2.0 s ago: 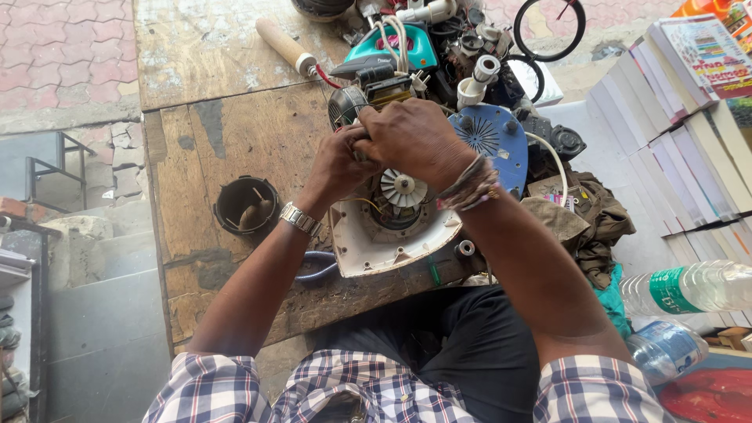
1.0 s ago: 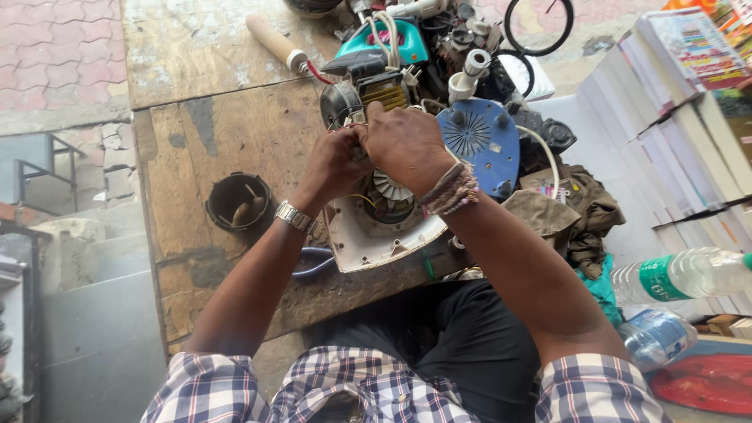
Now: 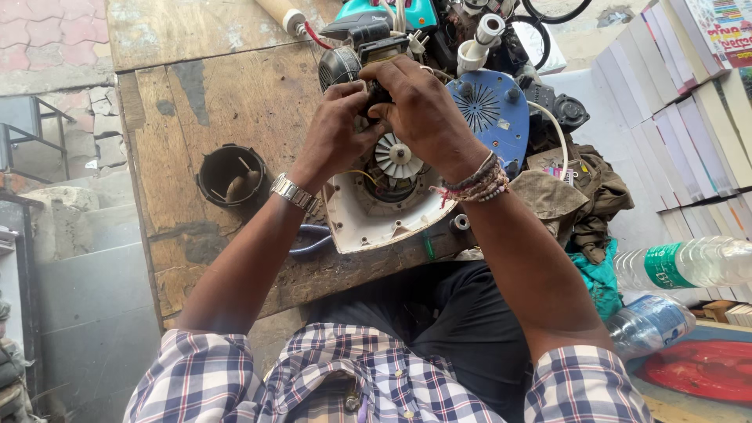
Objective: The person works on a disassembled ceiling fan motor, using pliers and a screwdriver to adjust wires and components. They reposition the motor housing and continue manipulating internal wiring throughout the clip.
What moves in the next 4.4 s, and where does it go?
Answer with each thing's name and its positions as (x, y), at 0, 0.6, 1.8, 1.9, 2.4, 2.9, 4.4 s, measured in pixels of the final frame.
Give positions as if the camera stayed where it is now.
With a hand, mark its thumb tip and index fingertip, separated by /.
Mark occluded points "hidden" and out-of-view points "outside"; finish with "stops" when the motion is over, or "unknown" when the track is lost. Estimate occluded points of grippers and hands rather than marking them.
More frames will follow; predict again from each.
small black rotary switch: (376, 95) (375, 92) (365, 104) (364, 102) (363, 118) (386, 101) (466, 159)
left hand: (392, 130)/(381, 104) (384, 129)/(379, 103) (375, 127)/(368, 112) (356, 117)/(361, 103) (333, 76)/(327, 57) (334, 81)/(322, 54) (380, 217)/(372, 173)
right hand: (369, 106)/(362, 69) (367, 111)/(364, 71) (359, 120)/(346, 87) (356, 120)/(342, 88) (363, 133)/(339, 106) (371, 114)/(374, 66) (448, 173)/(455, 129)

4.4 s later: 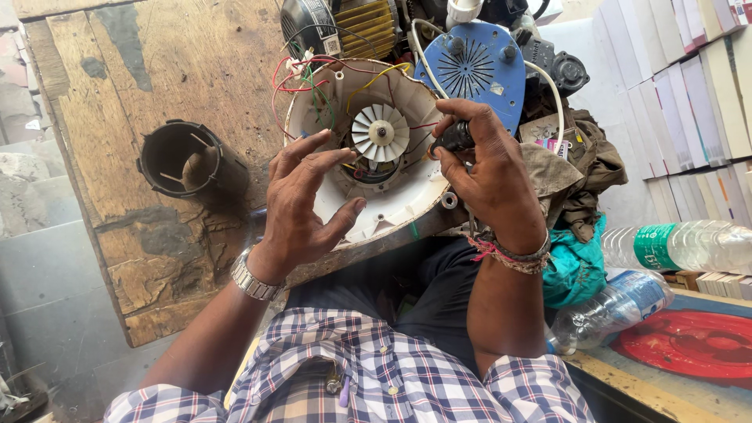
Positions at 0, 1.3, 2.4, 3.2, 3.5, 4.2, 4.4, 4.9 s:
white plastic motor housing with fan and wires: (367, 153) (368, 151) (373, 150) (370, 155) (369, 156) (367, 148) (364, 149) (349, 133)
small black rotary switch: (455, 137) (454, 155) (381, 166) (357, 155) (366, 162) (358, 164) (411, 142) (507, 78)
left hand: (359, 203)/(348, 154) (339, 180)/(314, 119) (357, 189)/(348, 141) (345, 187)/(306, 116) (344, 187)/(304, 113) (347, 183)/(305, 103) (349, 183)/(307, 107) (296, 139)/(255, 62)
right hand: (435, 152)/(444, 103) (436, 169)/(452, 119) (378, 181)/(362, 159) (344, 168)/(324, 141) (358, 166)/(339, 139) (361, 160)/(341, 122) (397, 159)/(398, 107) (479, 80)/(529, 22)

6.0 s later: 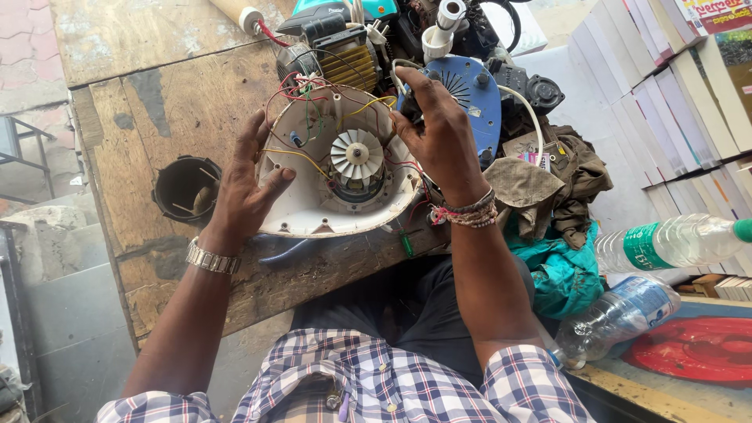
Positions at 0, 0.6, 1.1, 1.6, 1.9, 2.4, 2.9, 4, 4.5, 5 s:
small black rotary switch: (410, 106) (403, 103) (396, 107) (398, 107) (402, 105) (401, 105) (393, 105) hidden hidden hidden
left hand: (293, 172)/(259, 112) (291, 174)/(257, 113) (290, 174)/(257, 113) (291, 175)/(256, 115) (291, 175)/(256, 115) (292, 174)/(259, 113) (294, 188)/(267, 130) (270, 195)/(243, 166) (321, 200)/(302, 166) (318, 195)/(291, 146)
right hand: (389, 116)/(401, 67) (381, 114)/(391, 63) (377, 115)/(381, 70) (379, 115)/(383, 70) (380, 115)/(385, 68) (391, 122)/(379, 78) (390, 117)/(384, 72) (449, 159)/(446, 147) (443, 162)/(436, 163) (440, 199)/(433, 198)

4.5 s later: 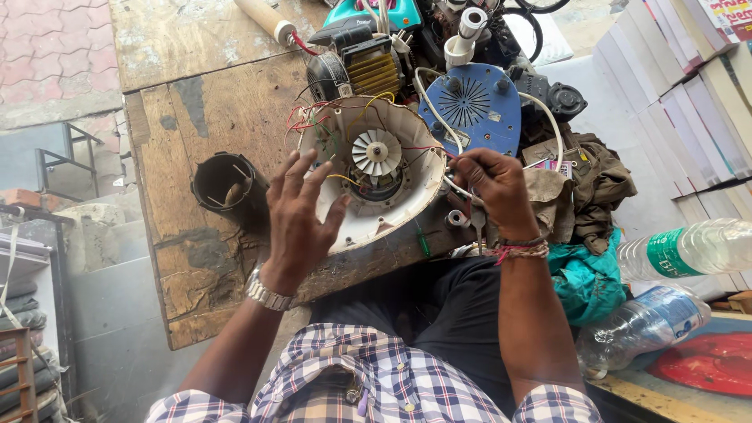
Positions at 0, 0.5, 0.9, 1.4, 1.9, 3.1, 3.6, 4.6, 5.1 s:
black plastic cylindrical sleeve: (231, 190) (231, 190) (231, 190) (231, 190) (206, 114) (377, 131) (386, 128) (402, 150) (402, 147)
left hand: (343, 198)/(327, 165) (340, 193)/(317, 146) (290, 152)/(268, 126) (247, 223)/(203, 178) (171, 122)/(167, 132) (370, 151)/(344, 123) (399, 146)/(360, 120) (358, 187)/(346, 170) (342, 168)/(332, 181)
right hand: (462, 165)/(455, 166) (459, 201)/(451, 201) (485, 160)/(486, 142) (479, 155)/(483, 142) (477, 152)/(481, 142) (473, 150)/(477, 141) (415, 163)/(417, 116) (443, 186)/(443, 162) (442, 171)/(443, 153)

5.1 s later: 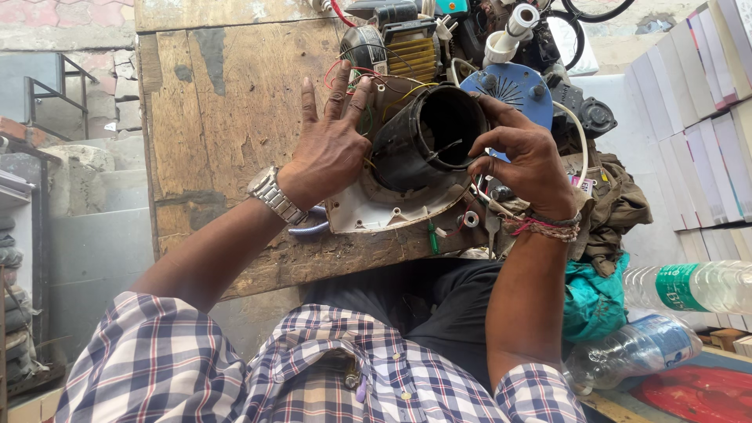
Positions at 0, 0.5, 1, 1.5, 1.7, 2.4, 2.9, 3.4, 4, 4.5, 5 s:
black plastic cylindrical sleeve: (429, 139) (430, 136) (415, 152) (426, 150) (427, 142) (427, 148) (428, 145) (427, 149) (419, 147) (410, 133) (415, 136)
left hand: (361, 151)/(348, 163) (351, 154)/(341, 162) (351, 146)/(341, 153) (361, 139)/(352, 146) (364, 147)/(356, 148) (383, 110)/(376, 105) (383, 116)/(384, 109) (385, 109)/(387, 109) (394, 102)/(387, 103) (390, 108)/(393, 93) (354, 184)/(309, 123)
right hand: (467, 170)/(471, 151) (463, 161)/(469, 145) (439, 204)/(448, 182) (463, 191)/(470, 176) (462, 178)/(468, 164) (458, 192)/(467, 172) (465, 187)/(473, 167) (478, 179)/(478, 169) (455, 176)/(449, 172) (460, 141)/(435, 124) (469, 143)/(488, 96)

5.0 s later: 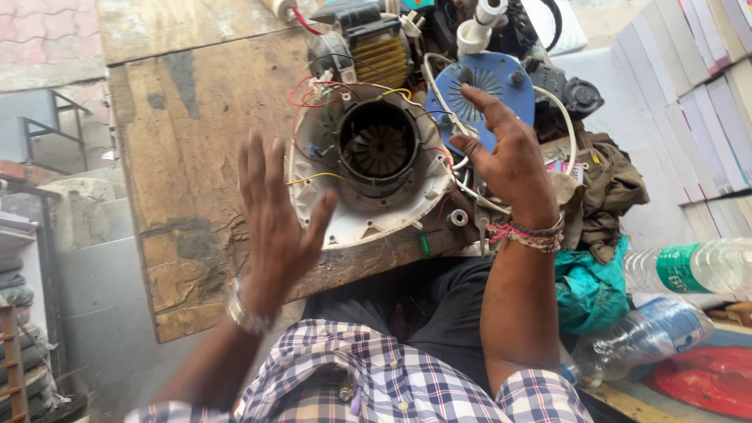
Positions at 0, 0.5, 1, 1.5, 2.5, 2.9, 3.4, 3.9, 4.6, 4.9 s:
white plastic motor housing with fan and wires: (369, 166) (369, 166) (356, 158) (349, 155) (349, 157) (355, 157) (356, 165) (350, 166) (351, 161) (355, 160)
black plastic cylindrical sleeve: (378, 147) (378, 147) (372, 153) (363, 152) (362, 152) (367, 154) stops
left hand: (333, 197)/(280, 140) (294, 181)/(237, 117) (368, 204)/(370, 112) (378, 207)/(371, 104) (373, 207)/(371, 105) (376, 207)/(367, 117) (367, 203)/(362, 112) (369, 206)/(359, 113) (361, 205)/(358, 115) (372, 202)/(361, 112)
right hand: (448, 142)/(462, 91) (421, 151)/(423, 127) (425, 139)/(432, 138) (440, 151)/(454, 139) (445, 120)/(440, 129) (441, 119)/(435, 127) (419, 111)/(412, 100) (384, 130)/(375, 115) (399, 134)/(389, 128) (412, 139)/(408, 133)

